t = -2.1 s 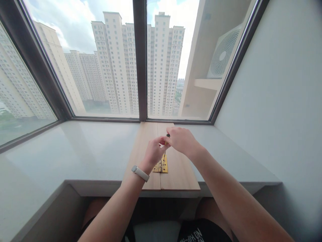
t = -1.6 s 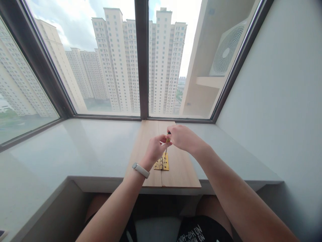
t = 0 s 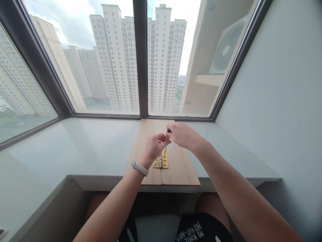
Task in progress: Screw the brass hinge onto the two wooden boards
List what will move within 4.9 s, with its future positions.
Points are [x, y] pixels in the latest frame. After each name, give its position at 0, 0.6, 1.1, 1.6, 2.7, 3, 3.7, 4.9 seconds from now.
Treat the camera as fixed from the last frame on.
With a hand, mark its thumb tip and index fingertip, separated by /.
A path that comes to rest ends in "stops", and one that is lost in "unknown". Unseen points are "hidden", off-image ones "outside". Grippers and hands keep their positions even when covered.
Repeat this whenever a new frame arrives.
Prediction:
right hand: [168, 134]/[172, 136] [168, 133]/[171, 134] [168, 131]/[172, 133] [168, 133]/[170, 135] [167, 132]/[170, 134] [167, 130]/[171, 133] [167, 133]/[166, 133] [169, 133]/[168, 134]

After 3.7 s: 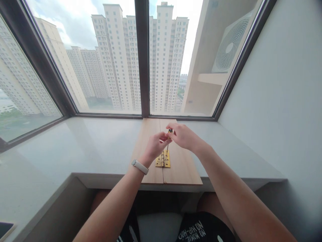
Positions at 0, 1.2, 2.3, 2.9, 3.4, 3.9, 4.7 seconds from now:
yellow and black screwdriver: [169, 138] [170, 138] [180, 148] [180, 167] [170, 168] [170, 167] [162, 140]
small metal screw: hidden hidden [158, 144] [155, 151] [158, 151] stops
left hand: [172, 139]/[170, 140] [171, 139]/[173, 139] [158, 146]/[159, 148] [157, 150]/[157, 150] [158, 152]/[159, 152] stops
right hand: [168, 133]/[167, 132] [171, 132]/[170, 133] [182, 142]/[184, 141] [174, 164]/[173, 163] [164, 166]/[163, 164] [163, 164]/[165, 163] [164, 129]/[163, 137]

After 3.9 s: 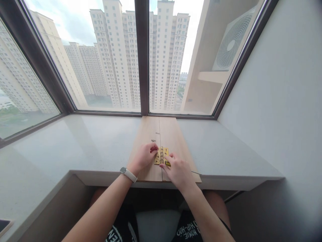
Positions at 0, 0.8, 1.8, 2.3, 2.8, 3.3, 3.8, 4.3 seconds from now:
yellow and black screwdriver: [170, 165] [162, 137] [159, 138] [154, 136] [158, 134] stops
left hand: [158, 150]/[160, 151] [157, 151]/[159, 150] [157, 152]/[159, 151] [157, 151]/[158, 152] [157, 148]/[158, 147] [160, 141]/[159, 139] [158, 146]/[158, 146] [158, 149]/[158, 150]
right hand: [163, 162]/[164, 160] [163, 126]/[163, 135] [157, 127]/[158, 135] [153, 128]/[151, 130] [158, 127]/[156, 128] [152, 130]/[161, 130] [158, 131]/[153, 130] [154, 129]/[159, 131]

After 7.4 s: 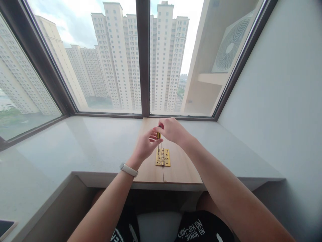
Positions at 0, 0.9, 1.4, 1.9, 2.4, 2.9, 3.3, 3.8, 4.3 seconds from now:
right hand: [155, 128]/[160, 131] [156, 128]/[162, 131] [162, 129]/[159, 131] [154, 130]/[162, 132] [160, 130]/[161, 133] [157, 126]/[163, 132] [163, 130]/[160, 131] [161, 129]/[164, 133] [157, 131]/[163, 131]

